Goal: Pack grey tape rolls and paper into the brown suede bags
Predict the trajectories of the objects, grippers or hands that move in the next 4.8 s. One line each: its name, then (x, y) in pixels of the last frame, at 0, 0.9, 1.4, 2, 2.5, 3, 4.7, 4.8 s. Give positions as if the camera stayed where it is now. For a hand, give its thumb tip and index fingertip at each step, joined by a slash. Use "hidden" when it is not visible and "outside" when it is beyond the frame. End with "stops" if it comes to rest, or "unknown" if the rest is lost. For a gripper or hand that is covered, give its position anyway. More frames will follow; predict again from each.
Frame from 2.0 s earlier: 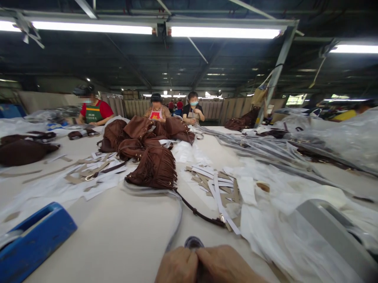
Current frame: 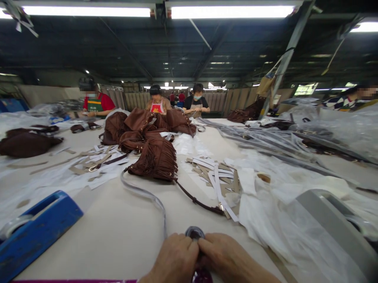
grey wrapped strap roll: (195, 238) (195, 239) (196, 237) (187, 232) (183, 227) (183, 229) (169, 215) (169, 214)
left hand: (194, 257)/(193, 257) (188, 251)/(193, 245) (191, 247)/(188, 244) (186, 247)/(183, 245) (174, 244)/(177, 236) (178, 245)/(178, 240) unknown
right hand: (202, 259)/(203, 256) (202, 255)/(203, 256) (202, 246)/(203, 250) (194, 243)/(195, 242) (190, 240)/(191, 240) (190, 240)/(191, 241) (173, 230)/(176, 228) (173, 230)/(177, 229)

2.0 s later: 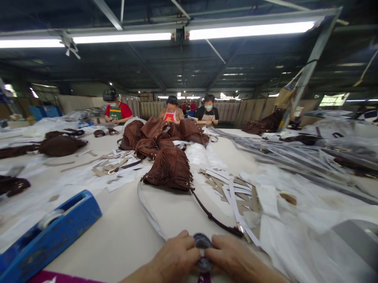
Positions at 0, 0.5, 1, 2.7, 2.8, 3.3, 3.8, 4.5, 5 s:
grey wrapped strap roll: (201, 248) (198, 243) (197, 244) (183, 227) (183, 226) (184, 224) (171, 221) (160, 219) (154, 221)
left hand: (201, 266)/(198, 262) (188, 260)/(191, 251) (192, 262)/(193, 256) unknown
right hand: (210, 263)/(211, 262) (205, 258)/(206, 258) (204, 259)/(206, 260) (187, 244)/(190, 242) (187, 244)/(191, 243) (187, 238)/(188, 241) (172, 240)/(173, 237) (161, 229)/(158, 229) (157, 234)/(157, 232)

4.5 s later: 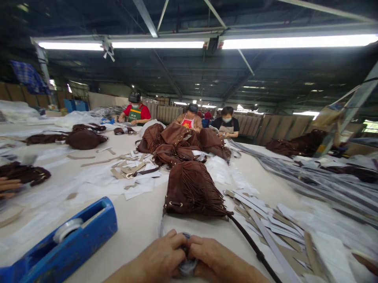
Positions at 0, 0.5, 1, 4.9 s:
grey wrapped strap roll: (187, 253) (181, 256) (183, 254) (187, 220)
left hand: (183, 274)/(184, 268) outside/(182, 270) (182, 279)/(189, 276) (189, 227)/(189, 236)
right hand: (191, 271)/(186, 269) (187, 279)/(186, 274) outside (260, 251)/(255, 254)

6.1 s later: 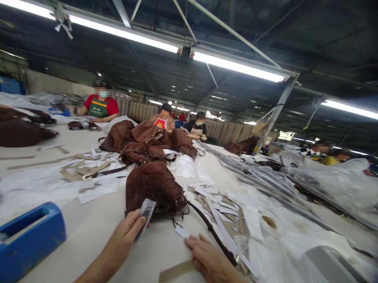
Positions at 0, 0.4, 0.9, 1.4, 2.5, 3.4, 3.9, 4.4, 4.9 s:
tan cardboard strip: (178, 270) (189, 230) (163, 233) (166, 228) (162, 238) hidden hidden hidden (159, 242)
white paper strip: (184, 234) (206, 235) stops
left hand: (148, 216)/(148, 226) (148, 217)/(149, 228) (142, 212)/(144, 222) (140, 210)/(142, 221) (146, 213)/(141, 226) unknown
right hand: (199, 261)/(188, 256) (195, 243)/(202, 252) (167, 238)/(169, 248) (165, 232)/(167, 236) (154, 231)/(157, 236) unknown

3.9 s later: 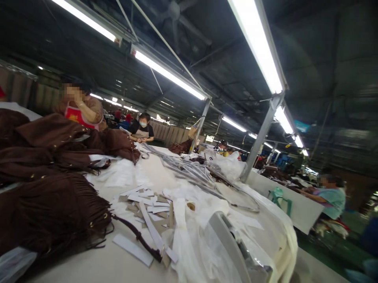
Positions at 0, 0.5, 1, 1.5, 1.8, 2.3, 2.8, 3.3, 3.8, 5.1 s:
grey wrapped strap roll: hidden outside outside outside outside (4, 282) (15, 268) (17, 273) (26, 275) (10, 276)
tan cardboard strip: hidden hidden outside outside outside outside outside outside (18, 275) outside

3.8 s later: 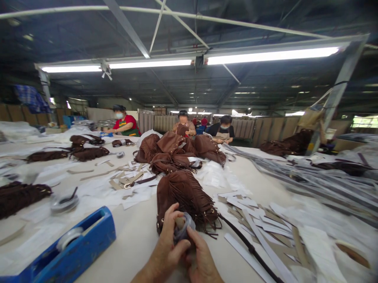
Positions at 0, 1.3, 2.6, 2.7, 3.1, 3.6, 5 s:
grey wrapped strap roll: (184, 228) (178, 224) (177, 233) stops
tan cardboard strip: (180, 226) (180, 234) (180, 237) (179, 238) (179, 240) (179, 251) (176, 242)
left hand: (182, 240)/(182, 217) (174, 233)/(173, 232) (175, 241)/(179, 241) (175, 243)/(179, 241) (173, 245)/(177, 244) (170, 249)/(177, 243) (173, 246)/(177, 239)
right hand: (187, 227)/(183, 223) (187, 259)/(182, 242) (181, 234)/(181, 239) (180, 235)/(181, 238) (182, 238)/(180, 242) (183, 244)/(180, 257) (176, 245)/(172, 236)

